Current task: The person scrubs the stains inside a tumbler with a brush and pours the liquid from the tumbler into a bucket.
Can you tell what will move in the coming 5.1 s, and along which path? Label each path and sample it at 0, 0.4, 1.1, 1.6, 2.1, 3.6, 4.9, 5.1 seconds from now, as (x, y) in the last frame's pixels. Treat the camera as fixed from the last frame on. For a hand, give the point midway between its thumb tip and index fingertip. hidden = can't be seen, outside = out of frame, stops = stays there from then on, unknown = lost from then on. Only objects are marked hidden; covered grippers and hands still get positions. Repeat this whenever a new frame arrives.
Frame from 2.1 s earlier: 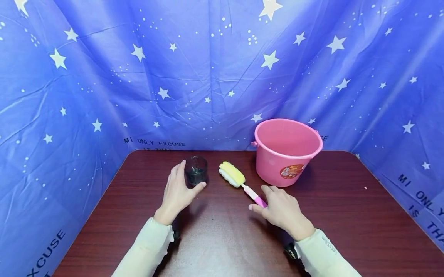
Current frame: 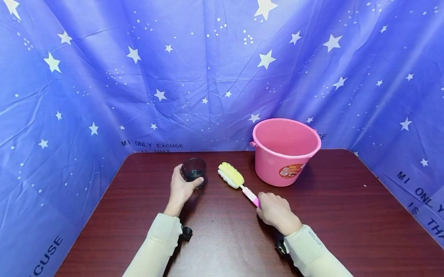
yellow sponge brush with pink handle: (241, 185) (241, 185) (242, 184) (243, 184) (243, 182) (237, 173) (231, 176) (231, 176)
right hand: (268, 210) (267, 208) (268, 205) (268, 202) (268, 197) (264, 193) (259, 194) (259, 194)

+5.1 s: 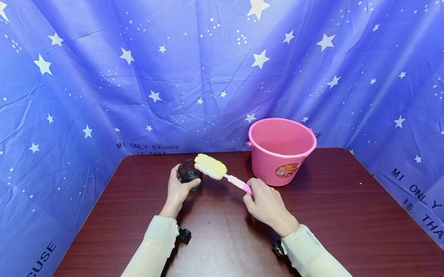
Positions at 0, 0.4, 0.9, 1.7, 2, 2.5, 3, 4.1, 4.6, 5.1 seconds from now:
yellow sponge brush with pink handle: (227, 176) (227, 176) (226, 176) (227, 171) (226, 170) (226, 169) (224, 165) (221, 160) (217, 158) (213, 155)
right hand: (255, 194) (254, 193) (251, 189) (252, 181) (253, 180) (254, 176) (252, 170) (248, 159) (242, 154) (233, 149)

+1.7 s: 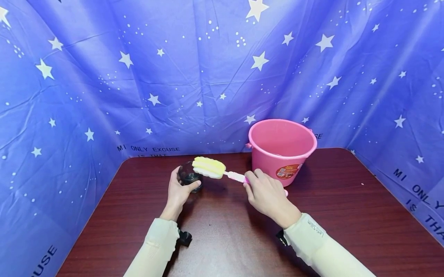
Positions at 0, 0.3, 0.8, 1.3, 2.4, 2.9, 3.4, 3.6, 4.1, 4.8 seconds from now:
yellow sponge brush with pink handle: (227, 173) (227, 172) (226, 171) (224, 167) (221, 162) (217, 160) (213, 157) (211, 157) (209, 156) (205, 153)
right hand: (253, 183) (253, 182) (254, 177) (252, 171) (248, 161) (242, 156) (233, 150) (230, 150) (225, 145) (217, 142)

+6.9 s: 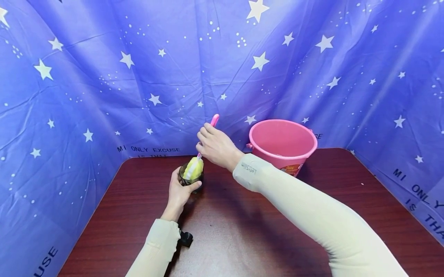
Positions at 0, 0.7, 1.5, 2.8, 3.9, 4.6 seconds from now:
yellow sponge brush with pink handle: (199, 156) (198, 158) (198, 159) (197, 161) (191, 166) (196, 163)
right hand: (209, 145) (207, 147) (206, 150) (203, 152) (194, 153) (201, 152)

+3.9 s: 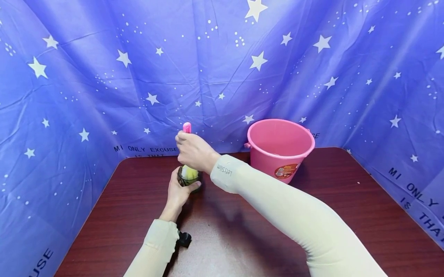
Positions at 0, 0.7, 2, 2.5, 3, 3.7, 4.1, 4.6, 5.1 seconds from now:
right hand: (192, 152) (199, 152) (197, 151) (200, 153) (199, 155) (195, 154) (199, 153) stops

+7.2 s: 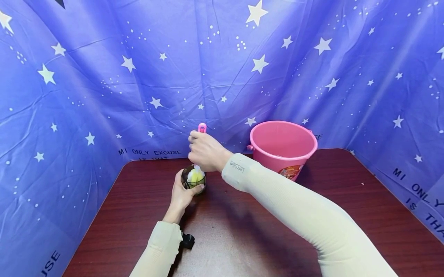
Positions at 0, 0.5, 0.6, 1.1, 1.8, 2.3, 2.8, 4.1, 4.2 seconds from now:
right hand: (203, 160) (200, 156) (199, 156) (203, 155) (204, 159) (194, 157) (194, 153) (196, 157) (194, 157)

